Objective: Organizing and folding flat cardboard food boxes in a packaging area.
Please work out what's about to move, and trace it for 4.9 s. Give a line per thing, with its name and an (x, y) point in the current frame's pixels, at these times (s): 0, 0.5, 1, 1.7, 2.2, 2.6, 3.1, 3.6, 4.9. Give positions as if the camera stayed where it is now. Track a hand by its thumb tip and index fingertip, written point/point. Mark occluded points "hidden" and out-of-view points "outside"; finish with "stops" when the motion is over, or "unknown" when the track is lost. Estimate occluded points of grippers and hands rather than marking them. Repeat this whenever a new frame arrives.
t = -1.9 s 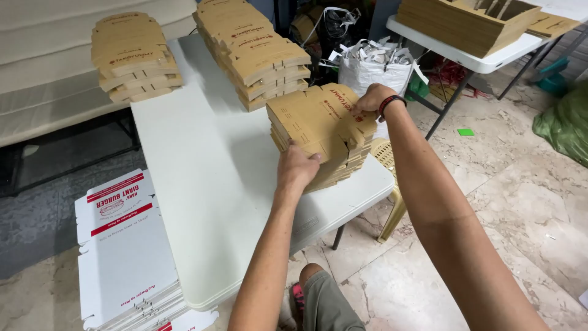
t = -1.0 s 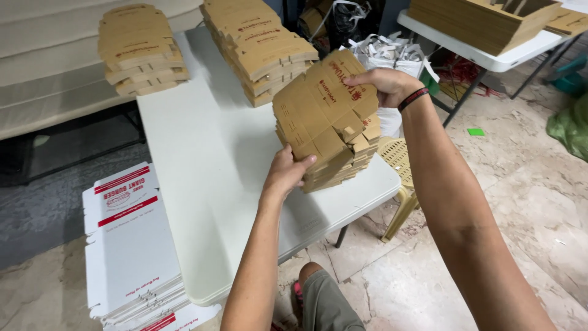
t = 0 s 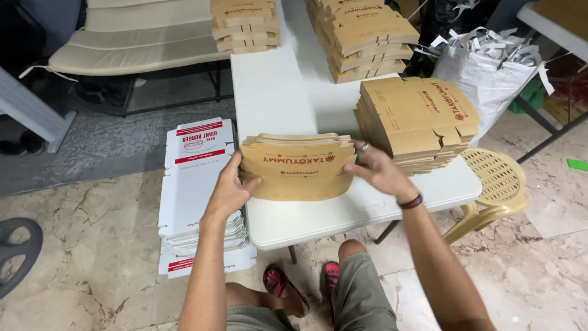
bundle of brown Takoyummy flat boxes: (298, 167) (296, 166) (298, 165) (303, 166) (297, 164) (289, 184) (259, 293) outside outside
left hand: (262, 182)/(251, 147) (263, 180)/(251, 159) (265, 177)/(253, 165) (269, 178)/(244, 146) (272, 181)/(247, 144) (266, 201)/(217, 166) (251, 304)/(248, 304) outside (207, 322)/outside
right hand: (340, 168)/(339, 142) (351, 172)/(348, 158) (344, 174)/(344, 140) (339, 165)/(346, 146) (294, 156)/(307, 87) (293, 193)/(323, 181) (288, 276)/(315, 278) (270, 310)/(260, 290) outside/(246, 330)

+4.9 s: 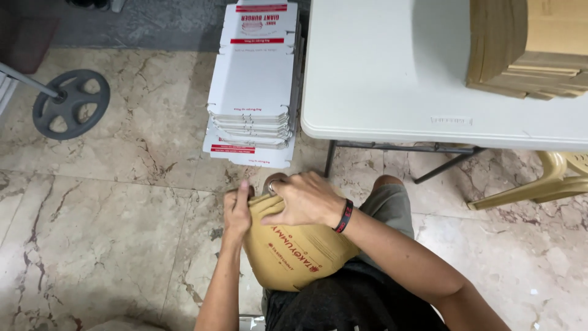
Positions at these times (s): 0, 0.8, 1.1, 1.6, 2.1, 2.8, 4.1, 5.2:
left hand: (244, 184)/(250, 209) (252, 179)/(256, 209) (242, 186)/(251, 209) (230, 198)/(242, 224) (219, 207)/(235, 232) (224, 203)/(238, 228) (227, 201)/(239, 227) (230, 200)/(241, 226)
right hand: (263, 224)/(280, 199) (270, 221)/(288, 200) (308, 179)/(300, 153) (344, 243)/(344, 238) (331, 248)/(321, 239) (328, 249)/(314, 228) (335, 240)/(319, 229) (329, 233)/(311, 225)

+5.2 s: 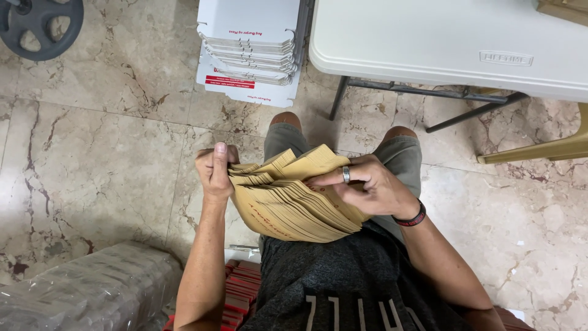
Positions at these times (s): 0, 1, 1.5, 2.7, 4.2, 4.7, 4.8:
bundle of brown Takoyummy flat boxes: (294, 197) (296, 198) (291, 195) (290, 193) (287, 186) stops
left hand: (223, 144)/(236, 173) (222, 145)/(236, 174) (223, 144)/(237, 171) (225, 141)/(239, 166) (232, 133)/(243, 158) (227, 142)/(240, 166) (227, 141)/(240, 166)
right hand: (335, 192)/(315, 183) (326, 190)/(310, 155) (320, 222)/(306, 182) (314, 222)/(306, 176) (314, 206)/(304, 162) stops

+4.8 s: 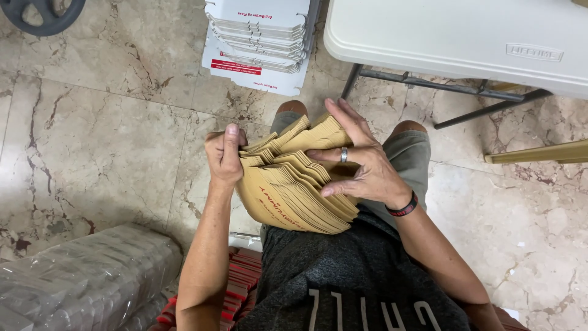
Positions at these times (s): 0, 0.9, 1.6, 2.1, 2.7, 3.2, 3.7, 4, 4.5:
right hand: (319, 196)/(310, 155) (313, 209)/(302, 156) (319, 168)/(306, 146) (311, 211)/(301, 160) (314, 175)/(304, 152) (307, 208)/(301, 163) (312, 211)/(301, 166) (312, 206)/(301, 166) (311, 214)/(294, 166)

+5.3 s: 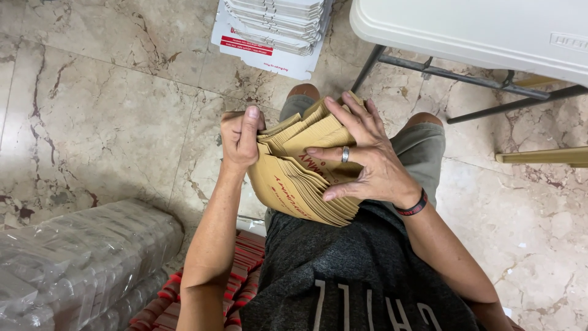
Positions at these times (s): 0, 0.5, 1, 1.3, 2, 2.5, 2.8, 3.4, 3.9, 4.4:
bundle of brown Takoyummy flat boxes: (304, 165) (302, 162) (302, 162) (303, 162) (304, 162) (304, 161) (307, 161) (300, 157) (314, 127) outside
left hand: (254, 110)/(261, 141) (258, 103)/(264, 135) (258, 104)/(262, 136) (257, 103)/(262, 134) (258, 103)/(263, 136) (263, 102)/(263, 136) (260, 101)/(265, 132) (279, 157)/(278, 122) (282, 130)/(262, 101) outside
right hand: (320, 202)/(310, 153) (327, 163)/(307, 151) (319, 198)/(308, 151) (318, 193)/(308, 151) (322, 163)/(318, 137) (315, 202)/(302, 156) (319, 167)/(310, 142) (332, 182)/(380, 123) (355, 156)/(419, 81) outside

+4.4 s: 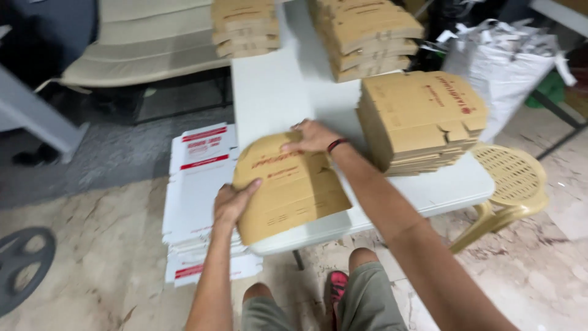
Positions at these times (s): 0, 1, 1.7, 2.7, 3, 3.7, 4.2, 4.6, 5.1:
bundle of brown Takoyummy flat boxes: (424, 109) (425, 107) (432, 92) (265, 319) outside outside outside outside outside
left hand: (260, 181)/(238, 191) (429, 159)/(387, 131) (420, 155)/(379, 126) outside/(231, 328) outside outside outside outside outside
right hand: (282, 151)/(292, 131) (432, 85)/(454, 88) (476, 56)/(471, 57) (314, 315)/(305, 307) (280, 326)/outside outside outside outside/(256, 299) outside

